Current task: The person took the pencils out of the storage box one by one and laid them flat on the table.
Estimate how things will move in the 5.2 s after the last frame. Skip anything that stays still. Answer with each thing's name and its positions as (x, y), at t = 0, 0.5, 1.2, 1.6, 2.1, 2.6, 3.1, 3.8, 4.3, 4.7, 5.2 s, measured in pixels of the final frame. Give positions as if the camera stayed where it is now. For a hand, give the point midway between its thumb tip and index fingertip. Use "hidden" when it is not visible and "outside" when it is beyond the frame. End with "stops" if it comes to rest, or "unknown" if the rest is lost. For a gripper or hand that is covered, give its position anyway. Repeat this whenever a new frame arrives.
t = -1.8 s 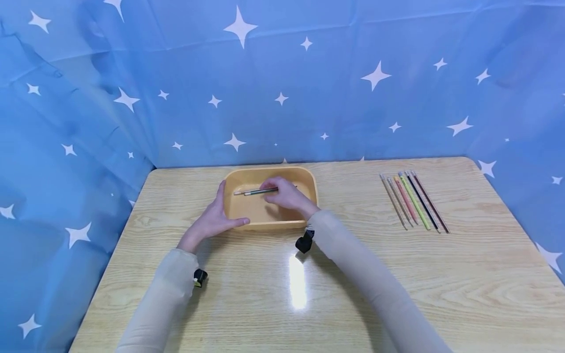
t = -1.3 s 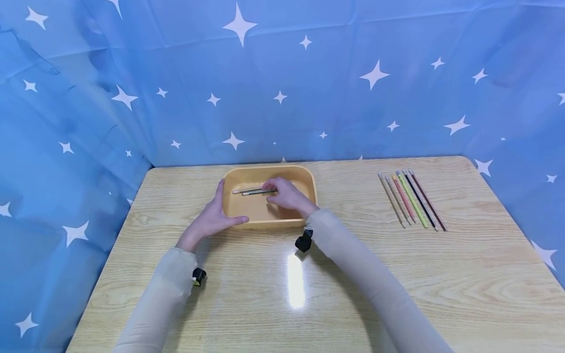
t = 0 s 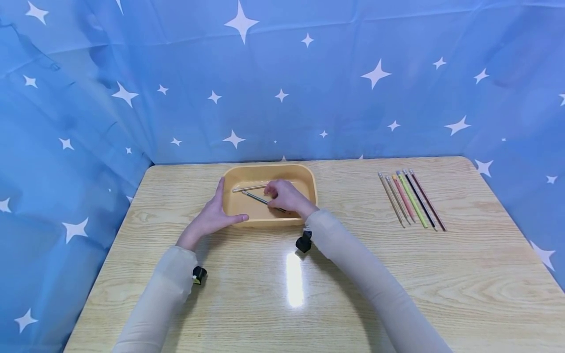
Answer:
dark green pencil: (264, 201) (264, 202) (265, 199) (265, 196) (271, 191) (286, 186) (306, 186) (338, 193) (362, 198) (379, 197) (385, 198)
right hand: (273, 200) (273, 200) (269, 199) (268, 195) (274, 188) (289, 183) (310, 184) (341, 188) (366, 194) (383, 193) (391, 193)

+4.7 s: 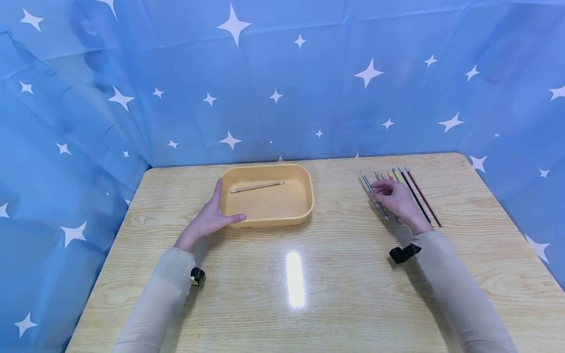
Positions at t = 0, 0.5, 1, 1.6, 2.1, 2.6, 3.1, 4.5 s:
right hand: (379, 191) (387, 190) (386, 192) (386, 193) (385, 189) (369, 187) (338, 184) (272, 183)

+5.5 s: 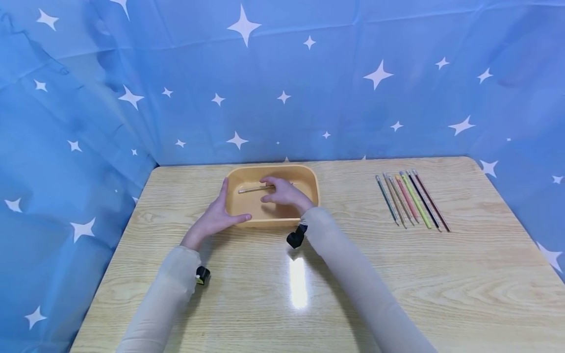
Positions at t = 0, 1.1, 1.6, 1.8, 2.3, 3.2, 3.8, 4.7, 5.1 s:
light wood-colored pencil: (266, 187) (263, 197) (263, 196) (264, 196) (265, 193) (289, 184) (323, 182) (372, 191) (377, 195)
right hand: (267, 191) (275, 197) (274, 196) (273, 197) (274, 196) (300, 187) (333, 185) (383, 194) (389, 197)

